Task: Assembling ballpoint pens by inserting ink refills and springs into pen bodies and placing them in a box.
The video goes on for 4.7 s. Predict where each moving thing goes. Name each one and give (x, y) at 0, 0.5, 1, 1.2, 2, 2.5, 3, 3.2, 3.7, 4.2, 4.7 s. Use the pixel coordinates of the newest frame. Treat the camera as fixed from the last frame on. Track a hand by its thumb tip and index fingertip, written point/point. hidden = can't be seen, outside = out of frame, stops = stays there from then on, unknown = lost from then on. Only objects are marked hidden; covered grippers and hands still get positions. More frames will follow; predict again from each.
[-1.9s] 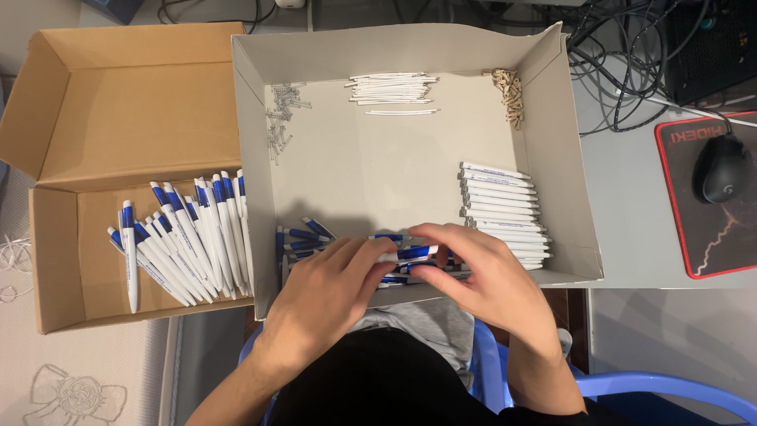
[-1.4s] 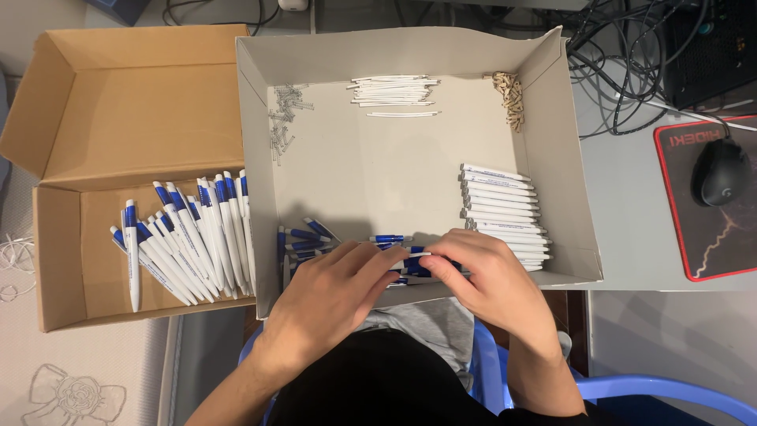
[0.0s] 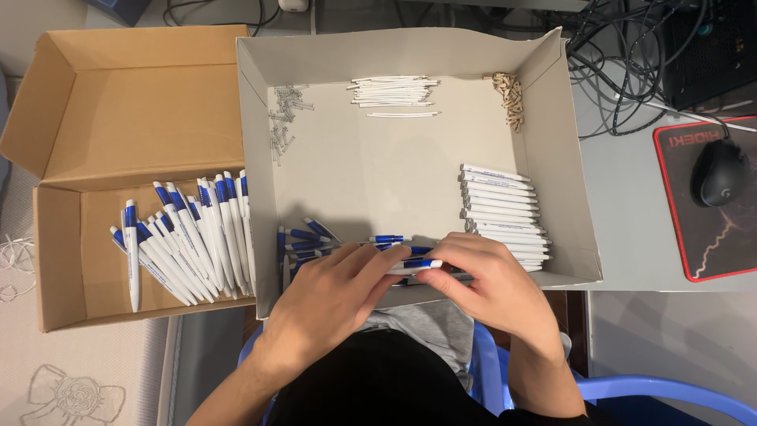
white pen with blue top: (400, 265) (400, 265) (400, 264) (398, 266) (400, 270) (400, 270) (397, 264) (399, 258) (389, 248) (134, 186) hidden
left hand: (391, 276)/(402, 248) (396, 275)/(404, 244) (395, 274)/(394, 257) (398, 281)/(398, 248) (390, 279)/(399, 261) (393, 281)/(406, 258) (399, 279)/(400, 247) (388, 273)/(397, 240) (378, 263)/(391, 240) (159, 210)/(86, 150) (221, 229)/(207, 192)
right hand: (421, 273)/(427, 271) (422, 271)/(419, 255) (417, 279)/(411, 247) (422, 271)/(417, 257) (420, 273)/(419, 263) (421, 274)/(421, 259) (421, 271)/(414, 255) (423, 263)/(420, 254) (431, 263)/(424, 239) (413, 271)/(410, 252) (412, 266)/(412, 250)

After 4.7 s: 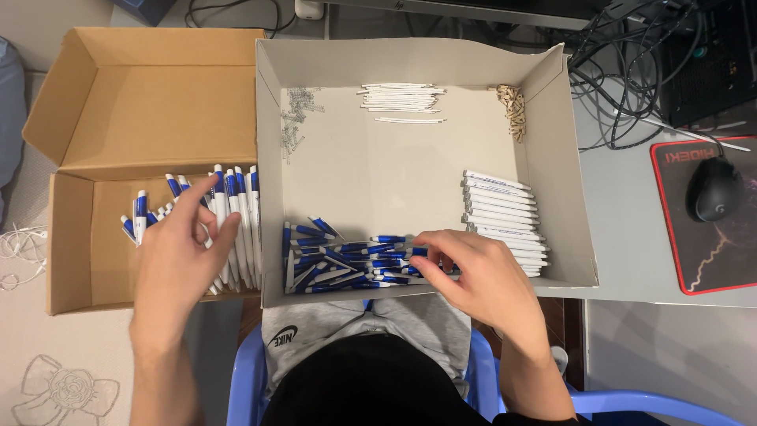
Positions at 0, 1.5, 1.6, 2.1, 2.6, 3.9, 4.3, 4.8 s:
thin white ink refill: hidden hidden hidden hidden (459, 208) (494, 229) (474, 251) (458, 234)
left hand: (232, 218)/(219, 182) (228, 243)/(238, 237) (231, 247)/(242, 241) (229, 224)/(237, 213) (297, 148)/(295, 145) (360, 191)/(370, 180) (398, 259)/(404, 257) (394, 254)/(400, 253)
right hand: (415, 261)/(415, 246) (423, 124)/(436, 131) (425, 122)/(434, 128) (453, 113)/(446, 121) (450, 223)/(468, 234) (479, 234)/(476, 239) (441, 261)/(437, 255) (432, 247)/(425, 241)

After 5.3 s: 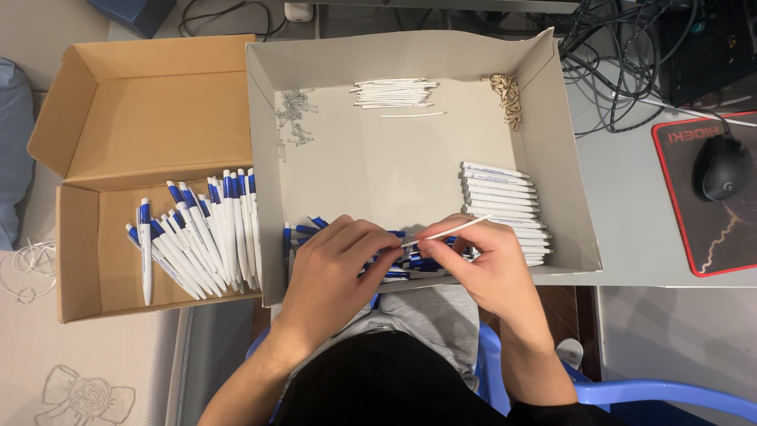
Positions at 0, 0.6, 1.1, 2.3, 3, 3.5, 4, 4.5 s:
thin white ink refill: (450, 231) (434, 230) (409, 243) (408, 265) (405, 230) (398, 230) (390, 230) (367, 208)
small metal spring: (402, 245) (396, 240) (392, 245) hidden hidden hidden (392, 222) (392, 204)
white pen barrel: (496, 169) (496, 169) (496, 169) (496, 169) (496, 169) (496, 169) (488, 165) (473, 161)
left hand: (391, 246)/(400, 246) (389, 242)/(395, 239) (384, 242)/(391, 245) (397, 262)/(397, 268) (393, 252)/(386, 221) (393, 243)/(393, 240) (381, 242)/(381, 240) (372, 213)/(372, 209)
right hand: (420, 241)/(415, 236) (431, 239)/(429, 213) (425, 241)/(413, 251) (421, 261)/(407, 275) (428, 240)/(421, 240) (438, 233)/(425, 219) (492, 164)/(490, 165) (467, 166)/(470, 156)

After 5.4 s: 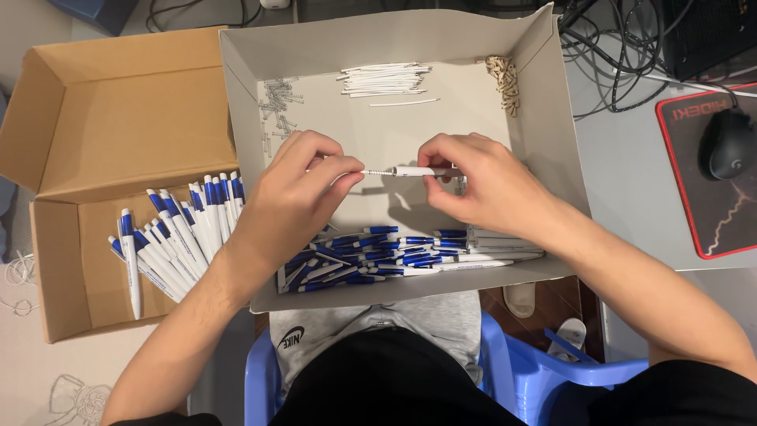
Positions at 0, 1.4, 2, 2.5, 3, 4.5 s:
white pen barrel: (423, 172) (406, 186) (406, 186) (404, 189) (398, 201) (377, 214)
blue pen top with white clip: hidden hidden hidden (360, 206) (372, 217) (366, 214)
left hand: (356, 171)/(356, 168) (331, 177)/(359, 163) (319, 218)/(326, 226) (365, 215)/(365, 207) (371, 228)/(388, 201) (375, 226)/(374, 213)
right hand: (428, 183)/(425, 172) (414, 195)/(412, 184) (419, 195)/(412, 185) (416, 200)/(408, 191) (408, 208)/(401, 205) (534, 96)/(518, 104)

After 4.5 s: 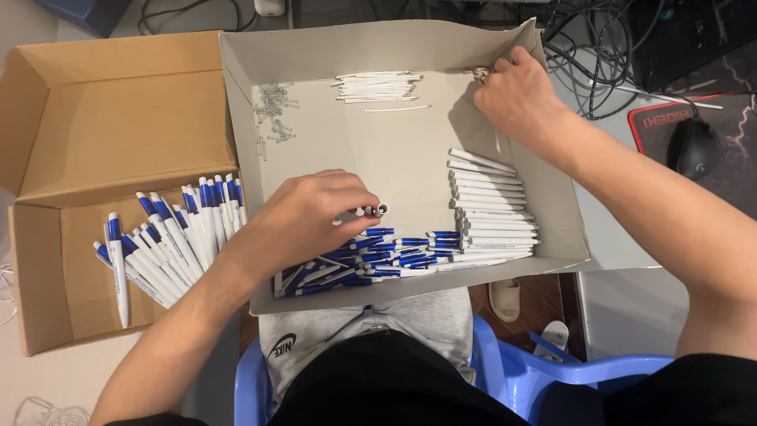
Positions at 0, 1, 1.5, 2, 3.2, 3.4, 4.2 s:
white pen barrel: (381, 209) (382, 209) (382, 211) (383, 209) (391, 172) stops
left hand: (376, 223)/(375, 211) (377, 225)/(374, 212) (377, 224)/(374, 215) (371, 218)/(374, 215) (367, 210)/(374, 193) (370, 211)/(378, 181) (374, 222)/(378, 197)
right hand: (519, 104)/(504, 111) (511, 104)/(499, 108) (513, 104)/(496, 102) (444, 139)/(440, 128) (387, 200)/(388, 196) (387, 199)/(385, 194) (382, 205)/(383, 198)

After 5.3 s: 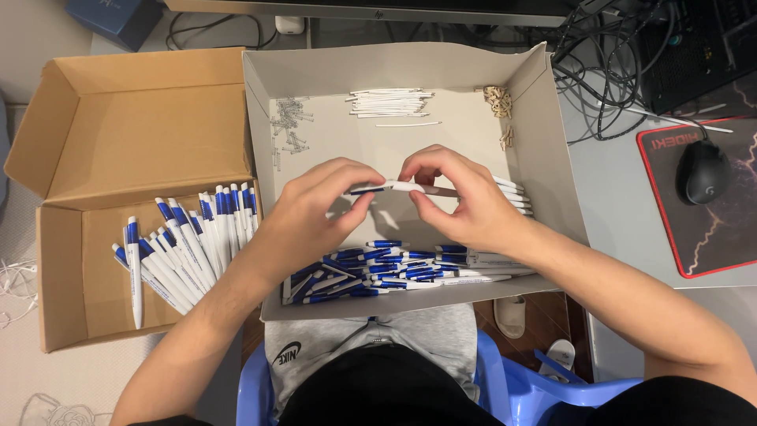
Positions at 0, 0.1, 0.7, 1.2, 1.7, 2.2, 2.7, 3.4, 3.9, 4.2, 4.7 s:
white pen barrel: (423, 188) (423, 190) (422, 191) (421, 196) (403, 197) (419, 223) (412, 221) (415, 210) (412, 233) stops
blue pen top with white clip: (368, 189) (369, 191) (371, 194) (370, 193) (369, 199) (372, 226) (358, 226) (365, 215) (369, 239) stops
left hand: (368, 196)/(383, 184) (370, 197)/(386, 187) (371, 199)/(389, 190) (371, 202)/(388, 189) (373, 206)/(388, 197) (379, 236)/(390, 224) (367, 237)/(374, 222) (369, 224)/(380, 205) (369, 247)/(376, 231) (367, 242)/(372, 227) (365, 244)/(366, 230)
right hand: (415, 191)/(405, 175) (414, 191)/(404, 178) (411, 194)/(399, 183) (411, 202)/(404, 190) (412, 194)/(399, 191) (431, 228)/(414, 218) (431, 222)/(412, 205) (444, 211)/(423, 199) (443, 227)/(429, 228) (440, 233)/(427, 217) (434, 241)/(426, 226)

